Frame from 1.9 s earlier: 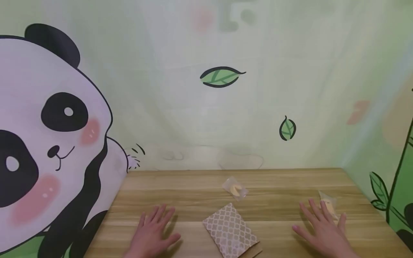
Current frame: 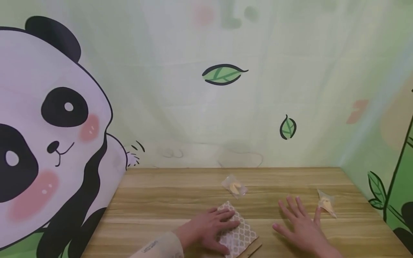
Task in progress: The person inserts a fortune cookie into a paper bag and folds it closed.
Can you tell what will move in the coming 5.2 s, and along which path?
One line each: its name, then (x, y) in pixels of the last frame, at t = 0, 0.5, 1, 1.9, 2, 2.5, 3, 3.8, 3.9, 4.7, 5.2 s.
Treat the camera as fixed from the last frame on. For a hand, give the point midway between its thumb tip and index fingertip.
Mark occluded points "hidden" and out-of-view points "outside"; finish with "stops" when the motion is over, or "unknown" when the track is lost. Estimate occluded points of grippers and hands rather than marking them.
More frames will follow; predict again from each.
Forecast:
patterned brown paper bag: (232, 231) (224, 232) (218, 230) (218, 229) (218, 229) (217, 231) stops
left hand: (230, 228) (224, 227) (219, 222) (223, 224) stops
right hand: (268, 206) (265, 207) (259, 207) (256, 213) (255, 213) (245, 218) (235, 219) (232, 222) stops

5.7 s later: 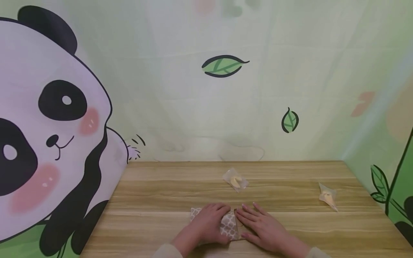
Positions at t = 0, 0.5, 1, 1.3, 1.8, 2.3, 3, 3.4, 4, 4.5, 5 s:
wrapped fortune cookie: (235, 181) (235, 181) (235, 181) (235, 181) (234, 180) (235, 182) (249, 201) (245, 217) (242, 229) (238, 227) (242, 228)
right hand: (234, 216) (236, 214) (237, 179) (232, 171) (230, 173) (233, 175) (249, 193) (246, 209) (242, 219) stops

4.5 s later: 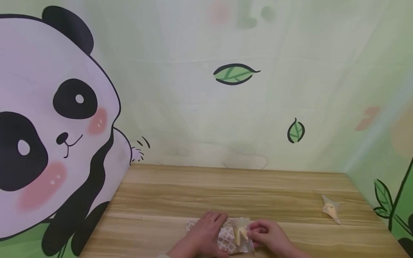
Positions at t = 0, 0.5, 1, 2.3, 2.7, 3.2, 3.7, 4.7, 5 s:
patterned brown paper bag: (215, 234) (215, 234) (217, 234) (223, 234) stops
wrapped fortune cookie: (331, 209) (331, 209) (331, 209) (331, 209) (331, 209) (331, 209) (331, 209) (300, 213) (276, 217)
right hand: (242, 224) (245, 226) (239, 222) (238, 221) (279, 209) (327, 195) (323, 197) (294, 203) (272, 207)

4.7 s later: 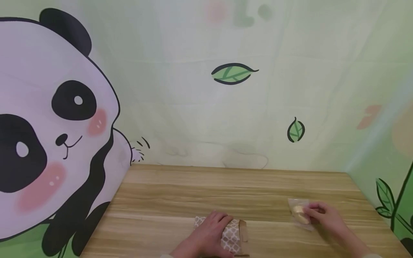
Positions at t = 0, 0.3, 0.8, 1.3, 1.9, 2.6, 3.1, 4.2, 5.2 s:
wrapped fortune cookie: (300, 213) (275, 217) (252, 231) (251, 240) (248, 234) (245, 236) (244, 232) hidden hidden
left hand: (230, 227) (229, 227) (229, 227) (229, 228) (230, 228) (232, 228) (232, 228) (233, 226) (232, 219)
right hand: (294, 202) (273, 207) (253, 220) (250, 225) (247, 220) (242, 222) (243, 221) (245, 222) (243, 217)

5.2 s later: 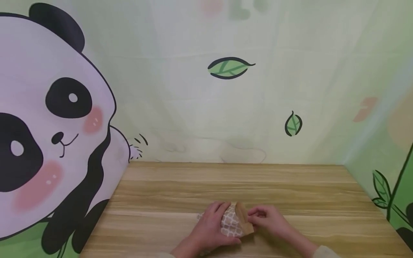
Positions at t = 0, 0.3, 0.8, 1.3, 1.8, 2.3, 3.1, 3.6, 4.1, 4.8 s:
patterned brown paper bag: (227, 224) (231, 221) (235, 220) (237, 219) (240, 218) (238, 219) (238, 225) (239, 227) stops
left hand: (231, 213) (231, 205) (225, 192) (224, 192) (224, 192) (221, 191) (219, 197) stops
right hand: (242, 211) (243, 202) (242, 189) (245, 184) (246, 197) (248, 197) (247, 203) stops

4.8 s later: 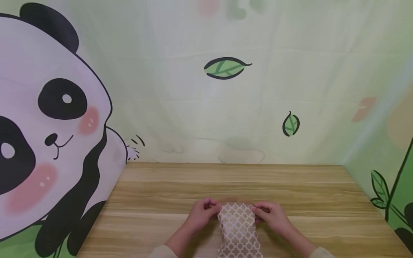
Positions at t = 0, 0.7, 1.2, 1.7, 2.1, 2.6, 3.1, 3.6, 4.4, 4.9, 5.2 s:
left hand: (217, 201) (220, 195) (222, 198) (222, 201) (221, 205) (220, 205) (222, 205) (222, 204) (224, 202) stops
right hand: (245, 203) (248, 203) (247, 204) (247, 205) (247, 205) (249, 203) (235, 197) (230, 204) (234, 202) stops

